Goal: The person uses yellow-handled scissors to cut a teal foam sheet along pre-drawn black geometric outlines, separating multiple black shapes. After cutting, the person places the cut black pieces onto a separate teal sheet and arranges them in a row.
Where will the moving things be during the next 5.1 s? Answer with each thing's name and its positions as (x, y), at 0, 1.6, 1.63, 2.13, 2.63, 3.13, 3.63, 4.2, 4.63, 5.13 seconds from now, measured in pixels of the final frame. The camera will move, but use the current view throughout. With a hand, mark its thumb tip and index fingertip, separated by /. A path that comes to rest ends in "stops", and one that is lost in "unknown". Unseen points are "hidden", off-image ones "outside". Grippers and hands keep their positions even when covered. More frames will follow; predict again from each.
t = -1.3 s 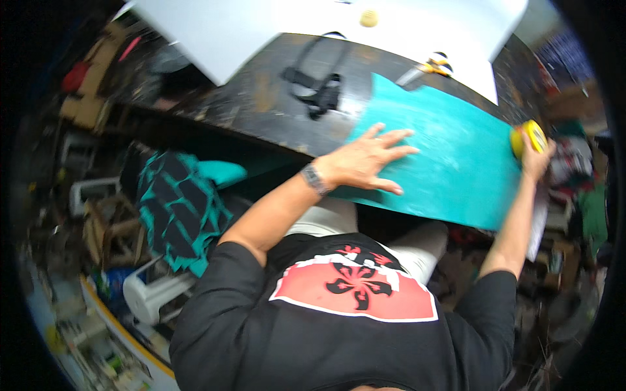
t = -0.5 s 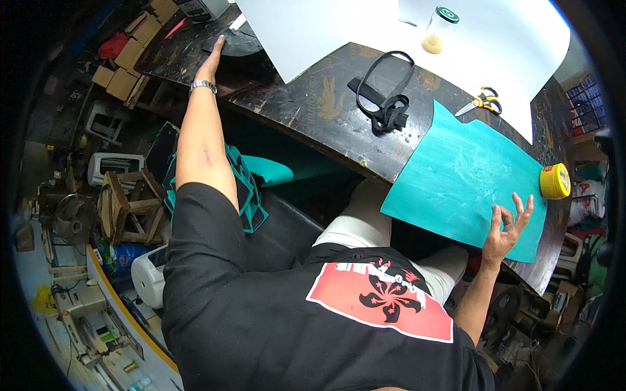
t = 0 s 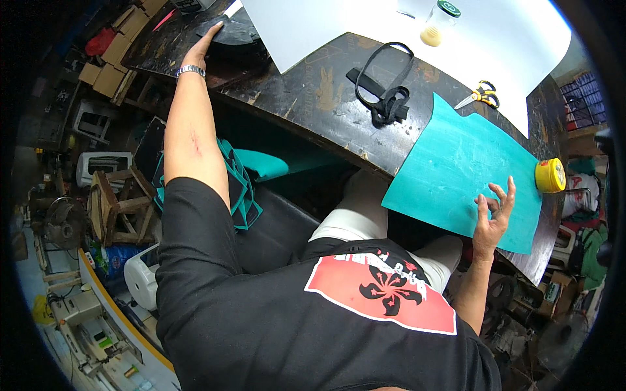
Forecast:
stack of black cut pieces: (233, 32) (229, 39) (229, 38) (212, 46) (304, 138) (355, 158) (375, 91) (371, 93) (391, 99) (407, 104)
black strap: (383, 92) (383, 92) (383, 92) (383, 92) (383, 92) (361, 34) (360, 63) stops
black cut piece: hidden hidden hidden hidden hidden hidden hidden hidden (428, 80) (446, 146)
left hand: (225, 24)/(215, 35) (225, 32)/(208, 35) (225, 31)/(206, 34) (201, 33)/(190, 32) (260, 124)/(262, 103) (318, 127)/(323, 118) (379, 74)/(368, 61) (343, 74)/(335, 56) (377, 104)/(378, 90) (445, 116)/(442, 97)
right hand: (483, 198)/(508, 180) (360, 164)/(365, 113) (360, 165)/(366, 115) (365, 168)/(379, 117) (384, 127)/(414, 80) (366, 12)/outside (423, 154)/(458, 124) (365, 109)/(372, 76) (438, 90)/(453, 71) (451, 174)/(468, 152)

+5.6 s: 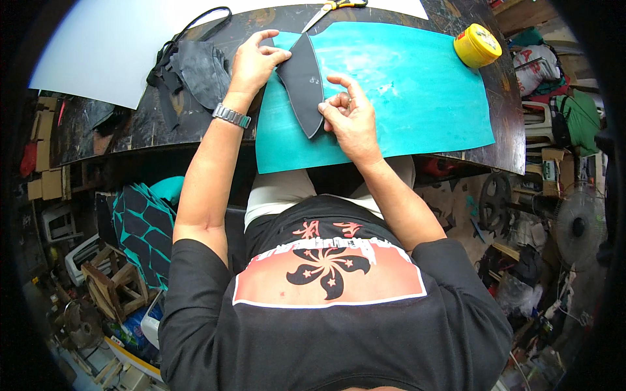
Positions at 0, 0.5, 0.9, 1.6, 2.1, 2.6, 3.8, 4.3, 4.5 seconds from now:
black cut piece: (302, 83) (302, 84) (297, 77) (292, 85) (295, 83) (292, 85) (291, 92) (284, 71) (281, 64)
left hand: (288, 54)/(277, 35) (290, 55)/(280, 37) (263, 66)/(252, 44) (277, 125)/(281, 132) (278, 121)/(283, 127) (277, 123)/(280, 130) (317, 173)/(300, 123) (313, 161)/(297, 111) (310, 146)/(292, 99)
right hand: (320, 106)/(327, 80) (318, 108)/(325, 83) (350, 94)/(359, 51) (297, 41)/(302, 10) (304, 39)/(317, 7) (302, 43)/(314, 8) (252, 39)/(250, 10) (323, 13)/(299, 2) outside

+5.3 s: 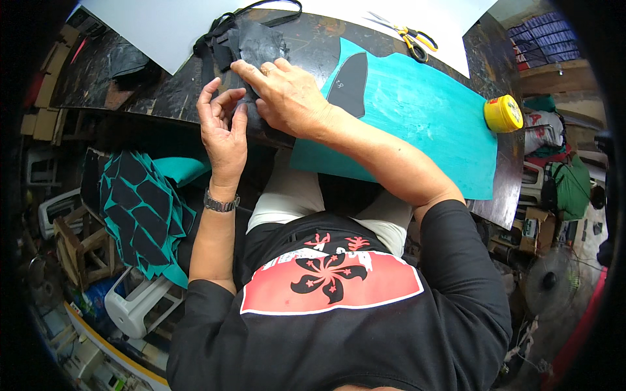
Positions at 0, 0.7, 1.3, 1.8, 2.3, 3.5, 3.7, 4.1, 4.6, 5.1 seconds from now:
black cut piece: hidden (393, 47) (383, 103) (383, 100) (371, 120) (383, 93) stops
left hand: (245, 105)/(220, 80) (309, 101)/(293, 58) (380, 143)/(382, 129) (376, 144)/(382, 129) (368, 140)/(386, 87) (379, 141)/(379, 127) (376, 135)/(379, 123) (373, 134)/(380, 121) stops
right hand: (259, 95)/(234, 60) (412, 31)/outside (388, 63)/(391, 31) (386, 62)/(391, 35) (434, 126)/(428, 74) (397, 78)/(418, 58) stops

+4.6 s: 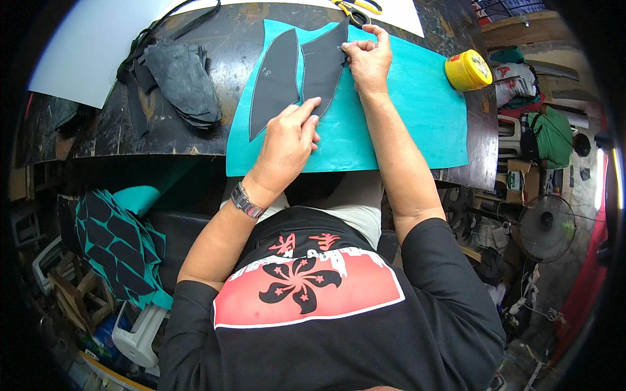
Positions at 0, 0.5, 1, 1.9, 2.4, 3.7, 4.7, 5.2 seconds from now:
black cut piece: (322, 68) (321, 69) (313, 101) (323, 57) stops
black cut piece: hidden hidden hidden hidden (158, 58) (367, 116) (363, 60) (389, 61)
left hand: (315, 119)/(322, 102) (314, 119)/(318, 104) (310, 140)/(307, 115) (157, 120)/(120, 102) (191, 95)/(181, 74) (351, 135)/(356, 96) (349, 100)/(351, 90) (357, 90)/(331, 49)
right hand: (341, 46)/(360, 30) (340, 47)/(357, 28) (278, 62)/(296, 13) (165, 93)/(153, 51) (187, 59)/(178, 29) (384, 14)/(383, 10) (368, 44)/(388, 18) (387, 47)/(393, 10)

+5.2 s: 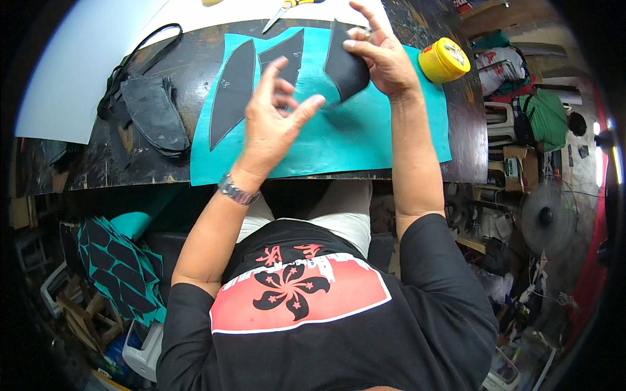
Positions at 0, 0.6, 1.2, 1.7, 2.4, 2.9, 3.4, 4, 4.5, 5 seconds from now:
black cut piece: (346, 65) (311, 93) (318, 72) (319, 71) (323, 68) stops
black cut piece: hidden hidden hidden hidden hidden hidden hidden (176, 63) (249, 81) (254, 99)
black cut piece: hidden hidden hidden hidden hidden hidden hidden hidden (189, 78) (203, 86)
left hand: (317, 99)/(288, 62) (261, 86)/(258, 79) (304, 104)/(304, 98) (304, 105)/(305, 96) (301, 141)/(301, 113) (261, 165)/(255, 145) (143, 135)/(120, 125) (163, 122)/(160, 113) (192, 103)/(183, 85) (191, 110)/(186, 87)
right hand: (345, 49)/(348, 9) (356, 89)/(346, 37) (327, 43)/(335, 21) (325, 40)/(344, 11) (270, 60)/(273, 22) (254, 38)/(259, 12) (148, 124)/(131, 101) (199, 55)/(207, 13) (266, 67)/(272, 28) (293, 86)/(296, 37)

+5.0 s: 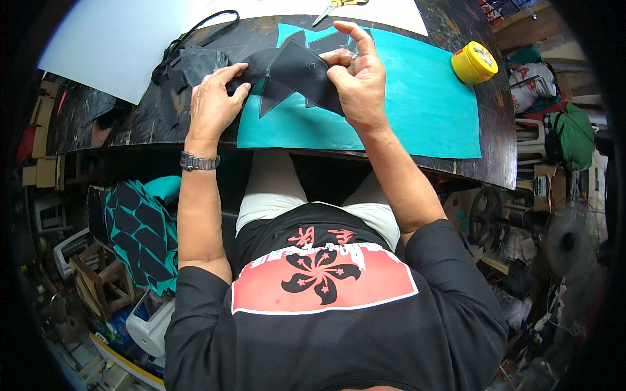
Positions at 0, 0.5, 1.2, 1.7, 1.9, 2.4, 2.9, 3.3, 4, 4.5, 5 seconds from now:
black cut piece: (305, 74) (383, 121) (364, 125) (400, 81) (398, 63) (388, 65) (388, 65) (403, 46) (384, 106) (403, 89) (390, 69)
black cut piece: (254, 68) (243, 82) (261, 95) stops
left hand: (243, 85)/(240, 65) (334, 107)/(324, 98) (360, 120)/(364, 107) (392, 112)/(380, 76) (391, 100)/(393, 83) (390, 94)/(390, 88) (391, 106)/(388, 91) (395, 100)/(367, 67) (370, 70)/(368, 65) (375, 98)/(370, 81) (389, 96)/(390, 90)
right hand: (339, 67)/(343, 26) (411, 123)/(428, 75) (392, 139)/(422, 103) (415, 72)/(433, 45) (410, 53)/(424, 32) (398, 51)/(421, 31) (398, 52)/(418, 33) (428, 41)/(441, 33) (397, 116)/(389, 72) (436, 70)/(441, 40) (383, 39)/(388, 38)

